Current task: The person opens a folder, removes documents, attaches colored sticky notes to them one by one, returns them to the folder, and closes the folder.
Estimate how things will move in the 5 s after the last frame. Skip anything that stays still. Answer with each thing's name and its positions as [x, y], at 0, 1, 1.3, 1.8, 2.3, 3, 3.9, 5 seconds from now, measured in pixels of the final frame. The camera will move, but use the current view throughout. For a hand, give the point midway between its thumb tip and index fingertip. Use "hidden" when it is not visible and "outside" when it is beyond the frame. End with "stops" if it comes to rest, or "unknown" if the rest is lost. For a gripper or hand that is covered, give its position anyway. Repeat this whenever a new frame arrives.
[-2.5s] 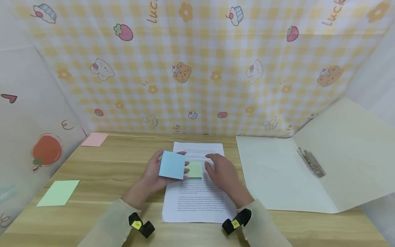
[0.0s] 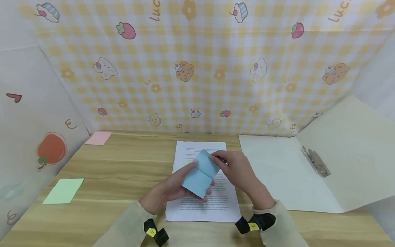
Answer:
blue sticky note pad: [197, 183] [200, 185] [200, 185] [200, 185] [198, 186] [169, 178] [144, 184] [130, 182]
single blue sticky note: [207, 163] [211, 163] [212, 162] [214, 161] [228, 149] [228, 149] [226, 150] [225, 152]
left hand: [202, 164] [206, 176] [207, 177] [207, 179] [206, 183] [171, 173] [142, 180] [127, 186]
right hand: [209, 160] [214, 157] [216, 156] [220, 152] [233, 145] [232, 146] [230, 147] [229, 148]

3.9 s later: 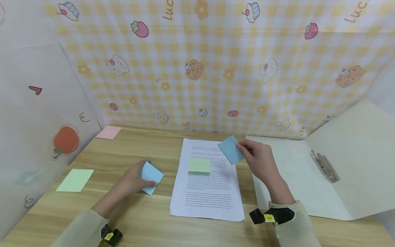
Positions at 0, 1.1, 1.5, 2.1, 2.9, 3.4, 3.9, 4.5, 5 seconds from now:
blue sticky note pad: [151, 178] [139, 175] [123, 175] [111, 176] [104, 178] [104, 179] [110, 175] [100, 180] [100, 180]
single blue sticky note: [232, 150] [231, 151] [231, 151] [231, 151] [232, 151] [231, 151] [231, 151] [231, 151] [224, 155]
left hand: [149, 174] [135, 179] [119, 179] [107, 178] [99, 182] [99, 179] [111, 170] [180, 157] [208, 156]
right hand: [236, 146] [235, 147] [235, 148] [235, 148] [235, 148] [235, 148] [235, 148] [234, 149] [227, 155]

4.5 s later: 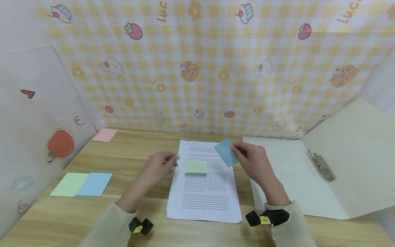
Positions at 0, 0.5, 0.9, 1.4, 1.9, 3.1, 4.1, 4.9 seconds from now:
single blue sticky note: [227, 152] [220, 156] [216, 160] [215, 168] [217, 175] [217, 187] stops
left hand: [176, 159] [204, 157] [205, 159] [206, 161] [205, 167] [197, 177] [198, 180] [201, 185]
right hand: [230, 149] [224, 156] [218, 162] [221, 156] [223, 171] [224, 180] [222, 181] [222, 182]

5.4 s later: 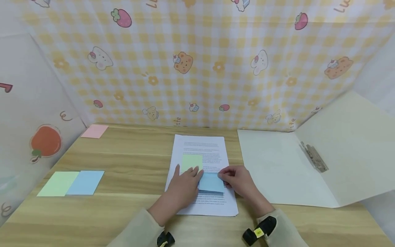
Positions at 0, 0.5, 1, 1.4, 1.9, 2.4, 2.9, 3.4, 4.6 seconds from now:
single blue sticky note: [211, 183] [211, 183] [211, 181] [211, 183] [207, 185] [203, 185] [205, 184] [213, 185] [213, 185]
left hand: [199, 181] [199, 180] [196, 179] [196, 179] [196, 179] [196, 179] [196, 179] [197, 180] [200, 189]
right hand: [217, 177] [218, 176] [217, 176] [217, 176] [204, 184] [202, 184] [205, 183] [217, 184] [207, 188]

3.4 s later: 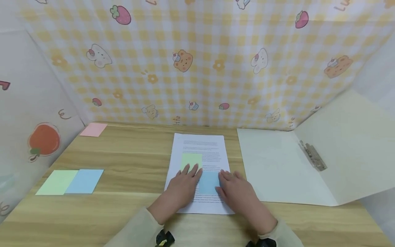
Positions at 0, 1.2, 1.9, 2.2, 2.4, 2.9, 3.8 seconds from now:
left hand: [196, 178] [200, 187] [200, 186] [200, 186] [201, 186] [208, 182] [222, 193]
right hand: [216, 183] [207, 186] [211, 185] [216, 185] [217, 184] [227, 186] [229, 188]

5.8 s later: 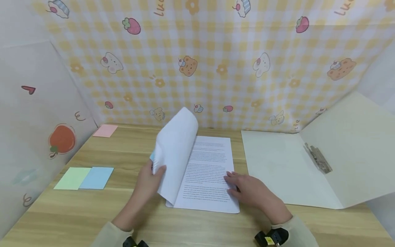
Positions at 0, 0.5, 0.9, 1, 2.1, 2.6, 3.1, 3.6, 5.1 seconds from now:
single blue sticky note: [152, 156] [136, 161] hidden hidden hidden hidden hidden hidden hidden
printed sheet with green note: [175, 152] [164, 158] [161, 158] [160, 158] [158, 162] stops
left hand: [159, 164] [143, 169] [136, 168] [135, 168] [136, 182] [135, 182] [135, 174] [126, 159] unknown

